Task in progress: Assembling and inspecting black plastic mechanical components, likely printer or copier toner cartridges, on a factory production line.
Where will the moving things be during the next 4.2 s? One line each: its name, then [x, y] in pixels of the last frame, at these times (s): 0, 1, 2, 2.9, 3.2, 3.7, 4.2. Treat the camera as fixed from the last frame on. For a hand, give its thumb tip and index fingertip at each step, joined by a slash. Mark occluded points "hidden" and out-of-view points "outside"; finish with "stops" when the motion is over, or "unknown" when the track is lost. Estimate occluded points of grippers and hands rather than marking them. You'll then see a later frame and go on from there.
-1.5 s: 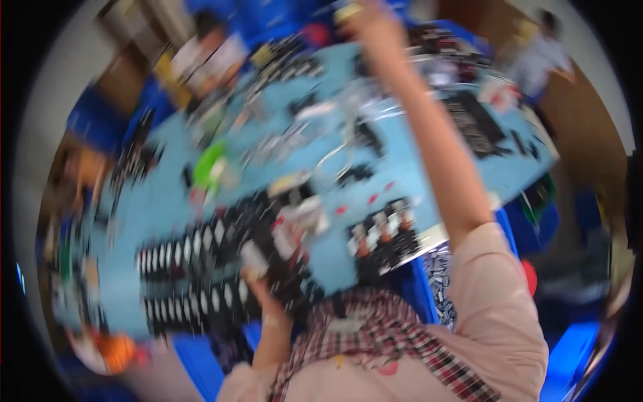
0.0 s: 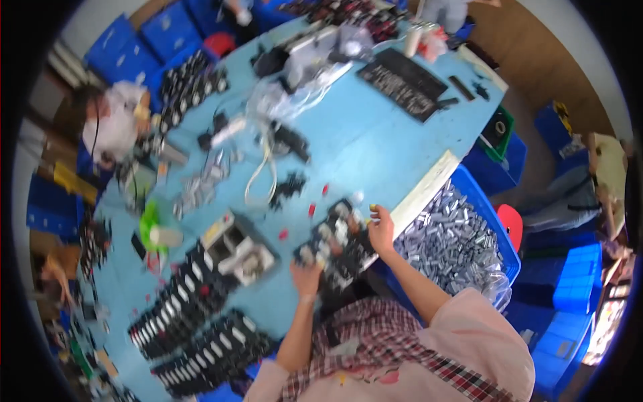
white glue squeeze bottle: [358, 198] [359, 333] [350, 338] [358, 350] [359, 348] [433, 237] [455, 222]
black toy truck chassis: [312, 261] [271, 273] hidden [262, 278] [263, 275] [186, 108] [184, 29]
left hand: [320, 266]/[296, 260] [232, 276]/[273, 246] unknown
right hand: [371, 222]/[374, 209] [360, 339]/[367, 312] [344, 332]/[351, 324] [358, 348]/[366, 327] [356, 337]/[360, 326] [438, 242]/[436, 223] [444, 230]/[447, 219]

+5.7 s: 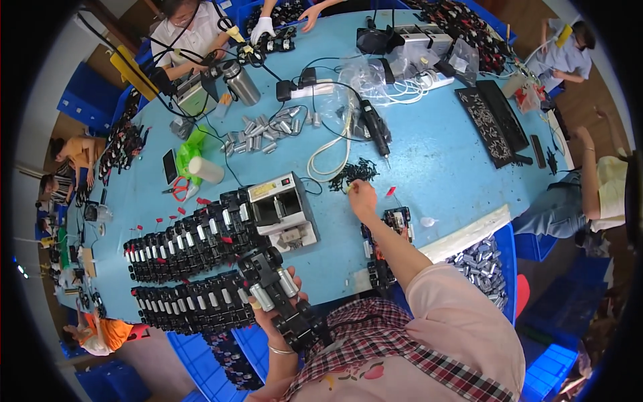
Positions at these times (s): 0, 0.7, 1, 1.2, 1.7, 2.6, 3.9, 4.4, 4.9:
white glue squeeze bottle: [428, 222] [428, 222] [428, 222] [428, 222] [428, 222] [428, 222] [428, 222] [427, 225] [474, 316]
black toy truck chassis: [280, 298] [203, 365] outside outside outside [127, 332] hidden hidden [140, 362]
black toy truck chassis: [376, 258] [376, 258] [376, 258] [376, 258] [376, 258] [376, 258] [376, 258] [362, 255] [371, 281]
small black plastic part: [349, 185] [306, 301] [283, 316] [282, 318] hidden hidden hidden hidden hidden
left hand: [246, 298]/[275, 270] [221, 293]/[251, 250] [224, 321]/[231, 261] [227, 329]/[234, 264] [229, 331]/[235, 264] [153, 314]/[155, 307] [263, 302]/[273, 281] [355, 254]/[341, 243] [317, 248]/[369, 229]
right hand: [351, 189]/[354, 188] [314, 300]/[311, 296] [298, 318]/[296, 315] [297, 320]/[297, 318] [304, 324]/[298, 316] [331, 267]/[333, 264] [353, 295]/[358, 296] [419, 227]/[429, 218] [455, 306]/[467, 286]

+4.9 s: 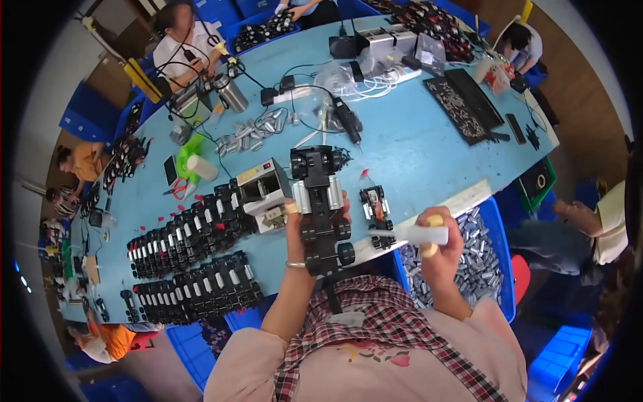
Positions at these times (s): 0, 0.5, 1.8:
white glue squeeze bottle: [423, 235] [407, 287] [399, 293]
black toy truck chassis: [321, 209] [327, 221] [295, 224]
left hand: [287, 202]/[333, 189] [292, 205]/[335, 190] [276, 237]/[313, 188]
right hand: [417, 247]/[427, 227] [396, 279]/[410, 270] [397, 293]/[411, 272]

